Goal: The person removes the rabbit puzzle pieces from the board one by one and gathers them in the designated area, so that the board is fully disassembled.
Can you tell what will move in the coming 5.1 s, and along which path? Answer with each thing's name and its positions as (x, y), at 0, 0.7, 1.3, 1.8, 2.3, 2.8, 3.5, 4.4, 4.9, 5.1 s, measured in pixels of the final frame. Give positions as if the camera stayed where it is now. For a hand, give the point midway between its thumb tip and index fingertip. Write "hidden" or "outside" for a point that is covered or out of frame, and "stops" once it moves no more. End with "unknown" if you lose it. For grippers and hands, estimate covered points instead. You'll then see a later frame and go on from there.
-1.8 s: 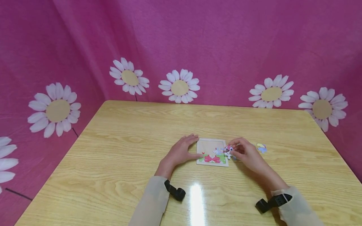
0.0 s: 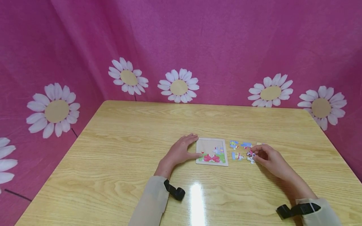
pale blue and white puzzle piece: (219, 151) (219, 151) (219, 151) (218, 151) (218, 150) (218, 150) (218, 151) (219, 150) (226, 151) (229, 151)
right hand: (251, 152) (245, 150) (222, 148) (219, 149) (219, 149) (220, 148) (220, 148) (221, 146) (228, 146) (230, 147)

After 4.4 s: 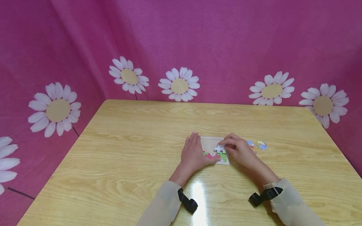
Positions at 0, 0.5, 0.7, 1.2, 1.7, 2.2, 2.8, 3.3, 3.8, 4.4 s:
pale blue and white puzzle piece: (220, 149) (227, 150) (229, 150) (241, 151) (255, 154) (264, 155) stops
right hand: (222, 144) (228, 145) (231, 145) (243, 146) (257, 148) (265, 151) (265, 151) (264, 151) (238, 150) (209, 152)

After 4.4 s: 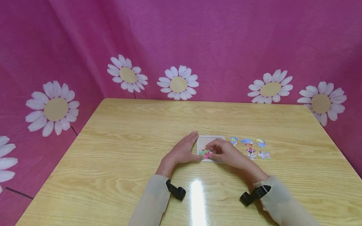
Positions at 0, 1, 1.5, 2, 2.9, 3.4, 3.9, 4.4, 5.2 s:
green corner puzzle piece with small flower: (204, 153) (204, 154) (204, 154) (204, 154) (224, 160) (234, 165) (238, 167) stops
right hand: (208, 150) (206, 151) (206, 151) (207, 150) (225, 155) (235, 160) (238, 161) (239, 161) (233, 158)

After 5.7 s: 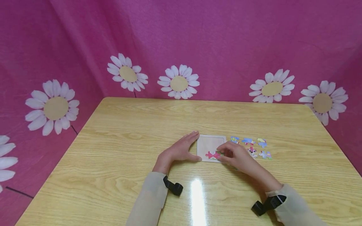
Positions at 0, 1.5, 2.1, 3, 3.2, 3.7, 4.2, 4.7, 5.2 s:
red and white puzzle piece: (213, 155) (212, 155) (222, 156) (243, 162) (247, 163) (255, 167) (255, 167) (255, 167) hidden
right hand: (218, 153) (217, 153) (226, 154) (247, 159) (251, 160) (258, 163) (259, 163) (258, 163) (239, 157)

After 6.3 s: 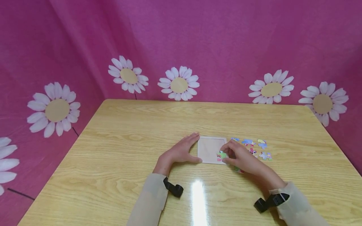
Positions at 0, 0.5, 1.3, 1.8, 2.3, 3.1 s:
green corner puzzle piece with pink patch: (222, 157) (222, 157) (235, 158) (250, 162) (264, 165) (271, 168)
right hand: (222, 154) (224, 153) (238, 153) (252, 155) (265, 159) (273, 162)

